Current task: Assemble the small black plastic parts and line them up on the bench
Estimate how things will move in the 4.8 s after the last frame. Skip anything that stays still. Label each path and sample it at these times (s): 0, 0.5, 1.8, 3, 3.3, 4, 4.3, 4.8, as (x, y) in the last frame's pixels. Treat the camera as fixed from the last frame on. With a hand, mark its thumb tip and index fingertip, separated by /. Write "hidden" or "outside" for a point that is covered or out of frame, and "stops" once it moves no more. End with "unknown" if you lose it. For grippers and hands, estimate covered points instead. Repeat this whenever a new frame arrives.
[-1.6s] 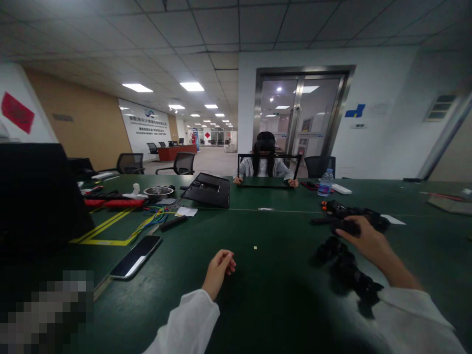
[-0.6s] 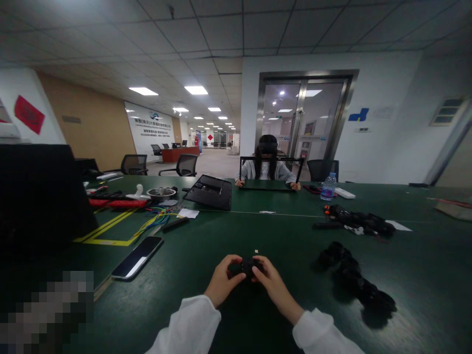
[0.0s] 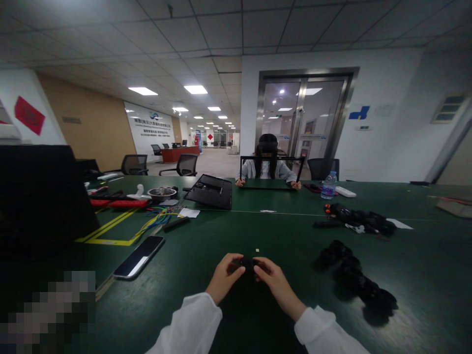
left hand: (244, 269)/(244, 258) (244, 268)/(243, 255) (247, 270)/(241, 269) (243, 269)/(241, 273) (244, 268)/(243, 274) (244, 269)/(244, 258) (244, 268)/(241, 264) (244, 265)/(241, 271)
right hand: (258, 267)/(253, 260) (256, 270)/(253, 259) (256, 272)/(254, 264) (260, 265)/(254, 261) (261, 265)/(255, 261) (259, 266)/(254, 264) (258, 271)/(253, 264) (255, 276)/(253, 266)

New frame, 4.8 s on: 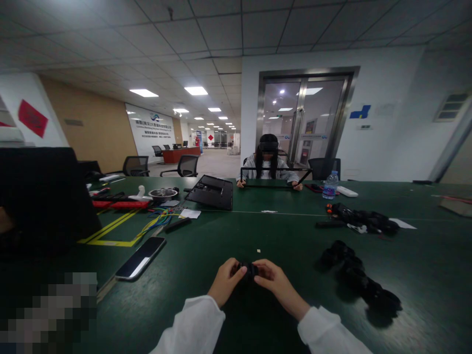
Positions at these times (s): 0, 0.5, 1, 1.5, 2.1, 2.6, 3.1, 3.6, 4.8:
small black plastic part: (249, 270) (249, 267) (248, 267) (249, 266) (249, 265) (249, 267) (249, 271) (248, 282) (249, 275)
left hand: (245, 266)/(242, 272) (246, 270)/(244, 273) (246, 268)/(244, 274) (246, 270)/(244, 255) (245, 272)/(246, 256) (247, 277)/(246, 255) (244, 282)/(247, 261) (245, 293)/(242, 272) (243, 275)/(242, 286)
right hand: (257, 277)/(254, 267) (259, 271)/(256, 263) (259, 273)/(256, 265) (257, 272)/(255, 265) (258, 267)/(255, 263) (260, 269)/(255, 263) (259, 272)/(254, 262) (258, 281)/(255, 269) (258, 273)/(254, 269)

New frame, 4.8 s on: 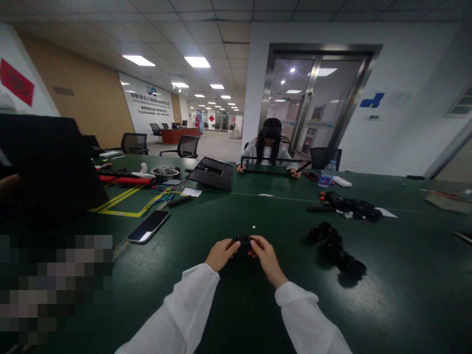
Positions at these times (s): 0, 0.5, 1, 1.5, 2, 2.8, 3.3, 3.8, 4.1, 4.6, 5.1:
left hand: (239, 243)/(237, 252) (237, 242)/(236, 252) (238, 246)/(241, 235) (239, 249)/(237, 231) (239, 251)/(238, 232) (240, 246)/(238, 238) (239, 251)/(239, 234) (241, 251)/(240, 236) (242, 252)/(240, 239) (238, 243)/(239, 248) (239, 245)/(238, 237)

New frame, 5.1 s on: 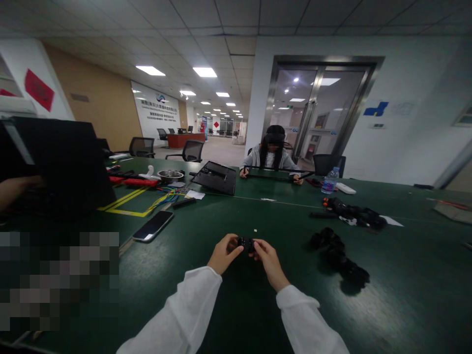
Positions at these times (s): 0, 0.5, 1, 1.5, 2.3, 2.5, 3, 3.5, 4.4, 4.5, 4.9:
left hand: (242, 247)/(240, 239) (239, 245)/(242, 239) (244, 253)/(242, 245) (243, 253)/(242, 233) (242, 250)/(241, 237) (241, 248)/(240, 236) (238, 243)/(239, 243) (243, 256)/(243, 240) (242, 252)/(242, 236) (243, 251)/(242, 238) (245, 246)/(241, 243)
right hand: (255, 243)/(252, 241) (253, 245)/(250, 243) (254, 243)/(251, 242) (253, 243)/(251, 242) (253, 244)/(250, 243) (251, 245)/(249, 244) (248, 250)/(246, 246) (253, 245)/(251, 242) (255, 242)/(252, 240) stops

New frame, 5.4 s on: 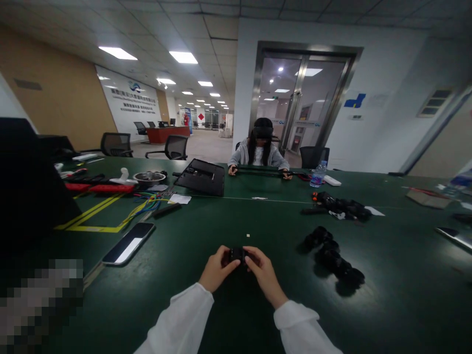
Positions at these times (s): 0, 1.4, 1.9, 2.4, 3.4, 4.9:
left hand: (238, 261)/(234, 257) (234, 267)/(237, 247) (237, 265)/(236, 251) (235, 267)/(235, 246) (236, 264)/(234, 249) (231, 255)/(232, 252)

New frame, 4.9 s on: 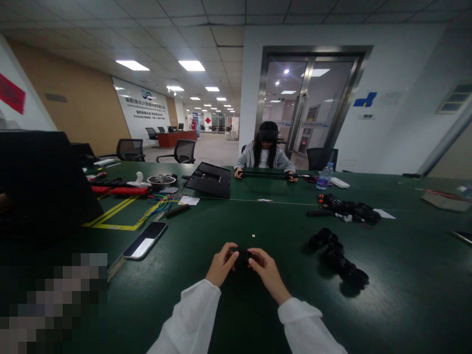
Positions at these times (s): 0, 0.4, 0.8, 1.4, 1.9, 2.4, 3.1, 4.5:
left hand: (237, 252)/(238, 250) (239, 261)/(240, 248) (240, 260)/(239, 246) (239, 259)/(239, 245) (242, 259)/(240, 254) (238, 256)/(237, 262) (237, 254)/(240, 247) (243, 264)/(241, 248)

